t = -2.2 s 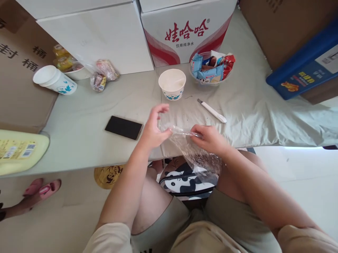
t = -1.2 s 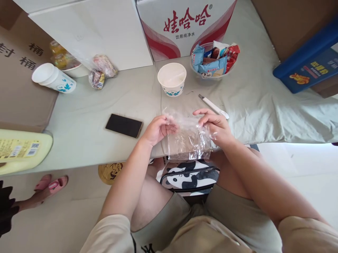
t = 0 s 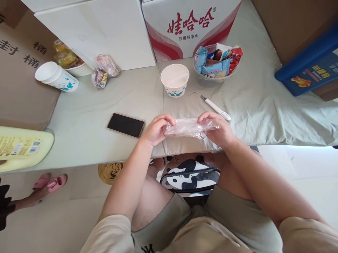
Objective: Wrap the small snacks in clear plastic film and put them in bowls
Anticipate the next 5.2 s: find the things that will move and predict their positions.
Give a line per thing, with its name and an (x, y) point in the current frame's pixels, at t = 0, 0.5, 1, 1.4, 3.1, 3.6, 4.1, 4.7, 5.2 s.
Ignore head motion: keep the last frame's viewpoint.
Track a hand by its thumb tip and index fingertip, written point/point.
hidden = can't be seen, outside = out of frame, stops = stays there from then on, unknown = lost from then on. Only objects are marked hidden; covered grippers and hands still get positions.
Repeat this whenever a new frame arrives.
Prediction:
clear plastic film: (189, 128) (188, 118) (184, 121) (191, 122) hidden hidden hidden hidden hidden
yellow and brown snack packets: (99, 78) (99, 78) (99, 78) (99, 78) (99, 78) (99, 78) (95, 86) (129, 96) (183, 106)
pink and yellow snack in clear film: (108, 65) (108, 65) (108, 65) (108, 65) (108, 65) (108, 65) (99, 72) (122, 82) (122, 82)
left hand: (171, 121)/(172, 124) (166, 120)/(165, 116) (185, 123)/(184, 116) (176, 119)/(177, 119) (161, 132)/(164, 135) (159, 131)/(167, 132) (169, 132)/(173, 116) (167, 139)/(174, 139) (180, 141)/(184, 143)
right hand: (203, 118)/(200, 122) (195, 121)/(200, 115) (187, 125)/(190, 121) (193, 126)/(200, 126) (141, 68)/(146, 69) (98, 82)/(96, 66) (94, 93)/(92, 85) (127, 104)/(121, 97) (174, 113)/(176, 98)

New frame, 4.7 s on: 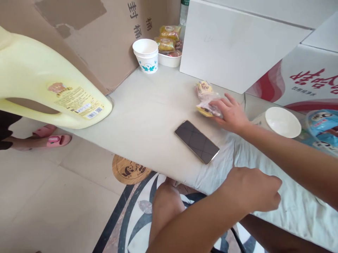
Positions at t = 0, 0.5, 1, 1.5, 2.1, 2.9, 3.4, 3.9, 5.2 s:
clear plastic film: hidden (328, 160) (332, 166) (311, 177) (310, 177) (320, 167) (304, 150) (288, 145) (286, 159)
yellow and brown snack packets: (209, 107) (304, 163) (316, 168) (296, 166) (295, 174) (306, 163) (287, 148) (275, 143) (287, 164)
white utility knife: (309, 176) (309, 176) (309, 176) (309, 176) (309, 176) (311, 172) (312, 169) (318, 166) (337, 179)
left hand: (275, 193)/(271, 194) (292, 207)/(283, 206) (324, 173)/(308, 158) (306, 169)/(287, 151) (323, 194)/(299, 157) (332, 179)/(302, 148) (318, 167)/(281, 131) (293, 160)/(274, 130) (282, 154)/(274, 150)
right hand: (211, 116)/(208, 106) (303, 169)/(320, 156) outside outside/(334, 184) (328, 180)/(321, 171) (322, 181)/(337, 168) (323, 179)/(318, 168) outside/(321, 182) (309, 183)/(307, 165)

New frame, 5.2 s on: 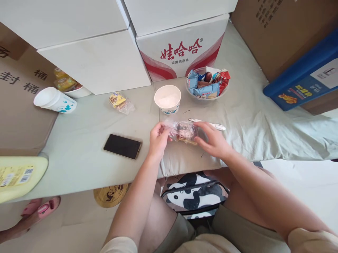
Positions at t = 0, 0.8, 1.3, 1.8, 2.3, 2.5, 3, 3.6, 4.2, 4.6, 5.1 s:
clear plastic film: (177, 130) (172, 131) (183, 155) (174, 159) (179, 152) (178, 154) (178, 164) (165, 167) (179, 150) (174, 143) (188, 142)
yellow and brown snack packets: (184, 132) (184, 135) (185, 136) (186, 136) (197, 131) (220, 115) (217, 96) (214, 78) stops
left hand: (171, 129)/(170, 128) (161, 128)/(161, 124) (164, 129)/(161, 132) (175, 136)/(177, 134) (162, 129)/(162, 132) (156, 129)/(155, 133) (157, 132)/(157, 137) (159, 133)/(159, 139) (155, 131)/(156, 135) (154, 129)/(158, 133) (166, 149)/(164, 137)
right hand: (196, 138)/(191, 126) (200, 135)/(197, 134) (196, 146)/(195, 145) (187, 144)/(181, 128) (194, 135)/(192, 122) (218, 114)/(215, 108) unknown

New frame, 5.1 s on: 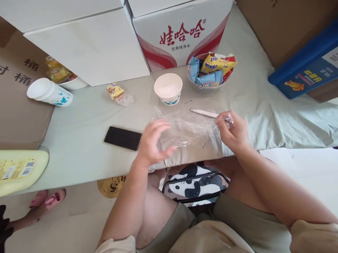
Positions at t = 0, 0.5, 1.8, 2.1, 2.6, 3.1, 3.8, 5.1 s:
clear plastic film: (190, 131) (180, 130) (187, 129) (189, 137) (190, 152) (183, 145) (190, 133) (184, 127)
left hand: (167, 137)/(165, 126) (144, 131)/(143, 132) (161, 131)/(155, 121) (165, 141)/(162, 128) (166, 140)/(171, 129) (156, 132)/(149, 120) (173, 129)/(173, 126) (175, 129)/(174, 124)
right hand: (218, 118)/(217, 121) (213, 122)/(212, 124) (214, 118)/(213, 115) (221, 127)/(215, 118) (212, 150)/(198, 137) (190, 139)/(192, 140) (201, 127)/(198, 128) (191, 128)/(192, 124)

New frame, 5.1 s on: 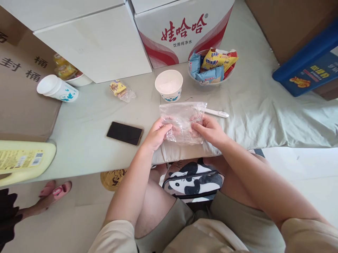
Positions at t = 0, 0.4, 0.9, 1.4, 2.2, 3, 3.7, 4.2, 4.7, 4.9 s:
clear plastic film: (183, 123) (183, 130) (190, 114) (183, 122) (176, 132) hidden hidden hidden hidden hidden
pink and yellow snack in clear film: (121, 90) (121, 90) (121, 90) (121, 90) (121, 90) (121, 90) (119, 94) (169, 106) (176, 118) (185, 121)
left hand: (174, 125)/(173, 120) (166, 121)/(167, 127) (167, 119)/(164, 116) (184, 125)/(185, 124) (170, 127)/(169, 131) (155, 120)/(157, 128) (163, 131)/(157, 137) (169, 127)/(173, 131) (171, 111)/(176, 111) (183, 112)/(183, 109)
right hand: (189, 124)/(190, 120) (203, 118)/(196, 126) (196, 119)/(202, 120) (191, 124)/(196, 118) (172, 138)/(176, 123) (153, 79)/(164, 83) (128, 110)/(120, 102) (166, 122)/(174, 112) (198, 116)/(188, 111) (190, 136)/(187, 133)

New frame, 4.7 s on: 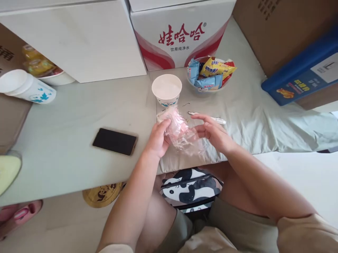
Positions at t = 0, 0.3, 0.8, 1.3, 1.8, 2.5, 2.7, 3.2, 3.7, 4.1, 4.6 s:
pink and yellow snack in clear film: (175, 125) (186, 129) (192, 138) (183, 133) (176, 122) (162, 111) (170, 115) (191, 123) (194, 129) (193, 132) (195, 135)
white utility knife: (210, 118) (210, 118) (210, 118) (210, 118) (204, 115) (192, 125) (205, 118) (223, 118) stops
left hand: (172, 118)/(176, 118) (184, 119)/(182, 116) (191, 129)/(192, 124) (179, 129)/(166, 115) (181, 130)/(167, 114) (169, 118)/(149, 106) (176, 123)/(160, 108) (191, 134)/(180, 116) (178, 121)/(173, 115) (166, 118)/(163, 115) (171, 118)/(169, 123)
right hand: (201, 124)/(189, 118) (192, 144)/(189, 141) (190, 136)/(191, 130) (189, 135)/(189, 119) (201, 122)/(200, 116) (196, 129)/(195, 132) (209, 121)/(207, 122) (204, 135)/(202, 120) (216, 147)/(212, 153) (208, 133)/(205, 123) (201, 170)/(199, 176)

